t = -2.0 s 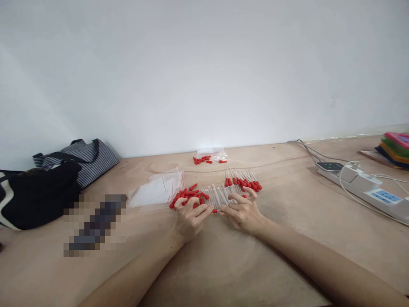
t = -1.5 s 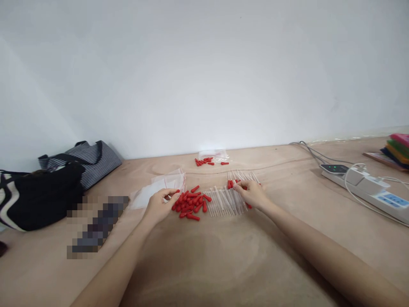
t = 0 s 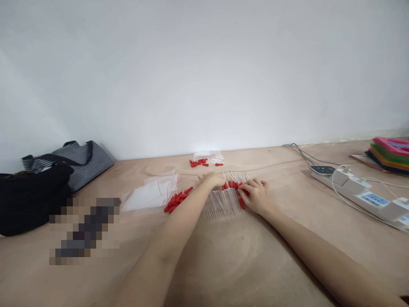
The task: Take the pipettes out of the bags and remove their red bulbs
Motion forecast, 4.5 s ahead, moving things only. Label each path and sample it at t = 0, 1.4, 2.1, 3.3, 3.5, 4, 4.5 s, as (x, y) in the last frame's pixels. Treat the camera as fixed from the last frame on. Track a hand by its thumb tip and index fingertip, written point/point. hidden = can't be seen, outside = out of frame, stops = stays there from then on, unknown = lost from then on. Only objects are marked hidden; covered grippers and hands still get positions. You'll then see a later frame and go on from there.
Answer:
clear glass pipette tube: (222, 178) (217, 215) (217, 216) (226, 195) (228, 199) hidden hidden
red rubber bulb: (224, 187) (206, 217) (206, 217) (182, 182) (182, 190) hidden hidden
clear glass pipette tube: (225, 177) (225, 177) (225, 177) (225, 177) (225, 177) (221, 177) (199, 175)
red rubber bulb: (226, 185) (226, 185) (226, 185) (226, 185) (226, 185) (222, 185) (208, 175)
left hand: (227, 185)/(222, 185) (205, 215)/(209, 214) (199, 214)/(207, 216) (190, 183)/(189, 185) (187, 185)/(183, 190) (225, 182)/(216, 185) (210, 177)/(208, 178)
right hand: (242, 189)/(239, 191) (221, 216)/(212, 217) (217, 216)/(217, 220) (225, 191)/(227, 189) (229, 190)/(229, 188) (238, 190)/(237, 193) (235, 192)/(233, 194)

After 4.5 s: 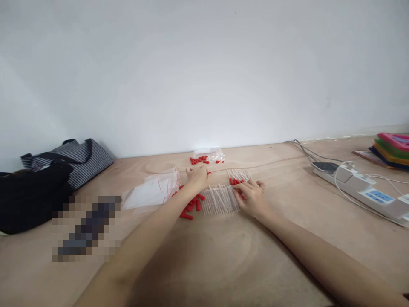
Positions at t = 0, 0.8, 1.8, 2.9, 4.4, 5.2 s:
clear glass pipette tube: (199, 173) (215, 213) (236, 192) hidden hidden hidden
red rubber bulb: (208, 173) (204, 213) (177, 196) hidden hidden hidden
clear glass pipette tube: (229, 174) (229, 174) (229, 174) (227, 174) (217, 209) (233, 184)
red rubber bulb: (231, 182) (231, 182) (231, 182) (231, 182) (205, 210) (170, 195)
left hand: (210, 175)/(208, 176) (203, 211)/(200, 216) (179, 194)/(176, 198) (229, 180)/(223, 184) (197, 209)/(204, 210) (175, 195)/(173, 194)
right hand: (236, 190)/(234, 192) (217, 212)/(216, 215) (235, 186)/(234, 189) (250, 178)/(249, 181) (219, 209)/(212, 212) (228, 181)/(230, 188)

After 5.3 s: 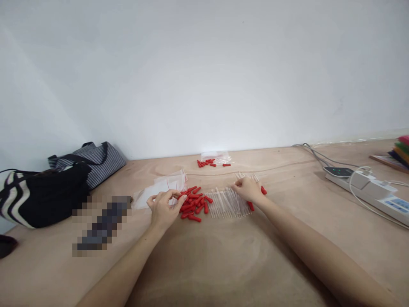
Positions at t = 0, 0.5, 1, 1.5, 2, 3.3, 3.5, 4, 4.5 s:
clear glass pipette tube: hidden hidden (240, 178) (228, 176) (223, 202) (239, 195) (237, 197) hidden hidden
red rubber bulb: hidden hidden (244, 185) (235, 184) (211, 202) (175, 194) stops
left hand: (183, 195)/(180, 197) (182, 196)/(181, 198) (188, 198)/(187, 198) (202, 200)/(205, 198) (215, 204)/(214, 204) (179, 191)/(176, 194) (179, 192)/(177, 195) (169, 191)/(169, 195) (205, 201)/(207, 201)
right hand: (233, 185)/(234, 191) (232, 186)/(234, 188) (246, 188)/(252, 189) (238, 188)/(242, 193) (229, 204)/(224, 199) (238, 190)/(239, 195) (235, 191)/(237, 194) (247, 184)/(251, 188) (242, 180)/(240, 182)

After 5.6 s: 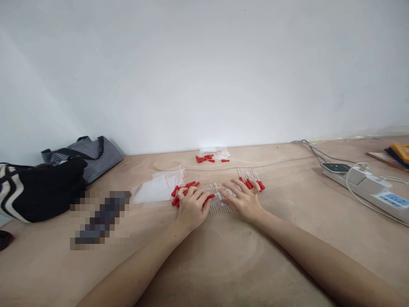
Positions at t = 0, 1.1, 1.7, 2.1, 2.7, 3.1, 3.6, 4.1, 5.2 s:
clear glass pipette tube: (222, 197) (234, 197) (236, 192) hidden hidden hidden hidden hidden hidden
red rubber bulb: (210, 197) (190, 195) (174, 191) (188, 181) hidden hidden hidden hidden hidden
clear glass pipette tube: hidden hidden hidden hidden (246, 174) (235, 173) (221, 194) (225, 203) (235, 200)
red rubber bulb: hidden hidden hidden hidden (250, 183) (240, 185) (210, 197) (215, 203) (180, 194)
left hand: (210, 198)/(213, 197) (196, 199)/(202, 199) (181, 188)/(180, 188) (193, 183)/(194, 183) (198, 194)/(199, 194) (203, 194)/(205, 195) (212, 198)/(212, 195) (215, 202)/(216, 201) (184, 191)/(186, 189)
right hand: (224, 198)/(219, 192) (234, 196)/(231, 201) (233, 186)/(234, 186) (247, 174)/(247, 176) (250, 183)/(255, 188) (237, 178)/(237, 179) (218, 189)/(222, 190) (227, 202)/(219, 202) (234, 200)/(232, 199)

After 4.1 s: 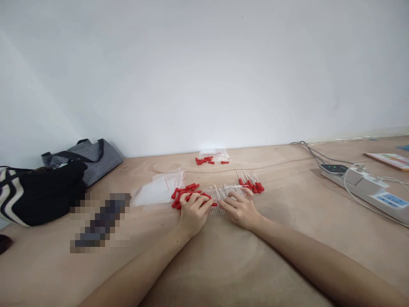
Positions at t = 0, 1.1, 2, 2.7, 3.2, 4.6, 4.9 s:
clear glass pipette tube: (225, 204) (234, 201) (234, 192) hidden hidden hidden hidden
red rubber bulb: (214, 205) (180, 195) (170, 192) stops
clear glass pipette tube: hidden hidden hidden (253, 176) (253, 178) (225, 198) (226, 203)
red rubber bulb: hidden hidden hidden (258, 185) (258, 187) (214, 201) (215, 204)
left hand: (214, 204)/(216, 202) (184, 193)/(186, 191) (174, 190)/(170, 192) (165, 186)/(164, 188) (170, 188)/(168, 190) (215, 202)/(216, 200) (216, 205)/(217, 203)
right hand: (226, 204)/(218, 203) (233, 201)/(231, 200) (233, 187)/(235, 191) (255, 178)/(260, 183) (250, 183)/(256, 187) (226, 196)/(228, 196) (227, 204)/(222, 203)

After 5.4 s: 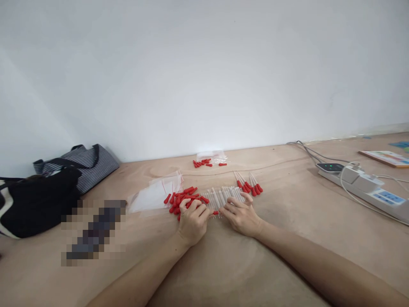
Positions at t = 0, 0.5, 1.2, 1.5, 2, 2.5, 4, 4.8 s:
clear glass pipette tube: (226, 212) (228, 214) (231, 193) (226, 195) (229, 194) hidden hidden hidden
red rubber bulb: (215, 213) (218, 216) (176, 190) (176, 185) hidden hidden hidden hidden
clear glass pipette tube: hidden hidden hidden hidden hidden (255, 179) (225, 209) (235, 200)
red rubber bulb: hidden hidden hidden hidden hidden (260, 188) (215, 209) (185, 199)
left hand: (212, 211)/(213, 214) (211, 214)/(215, 216) (178, 188)/(179, 188) (181, 185)/(180, 187) (194, 205)/(196, 205) (194, 205)/(197, 207) (215, 209)/(216, 210) (191, 200)/(196, 200)
right hand: (228, 211)/(223, 213) (224, 214)/(224, 219) (232, 190)/(232, 196) (226, 189)/(226, 192) (228, 184)/(228, 183) (253, 183)/(259, 184) (228, 208)/(220, 210) (234, 200)/(232, 207)

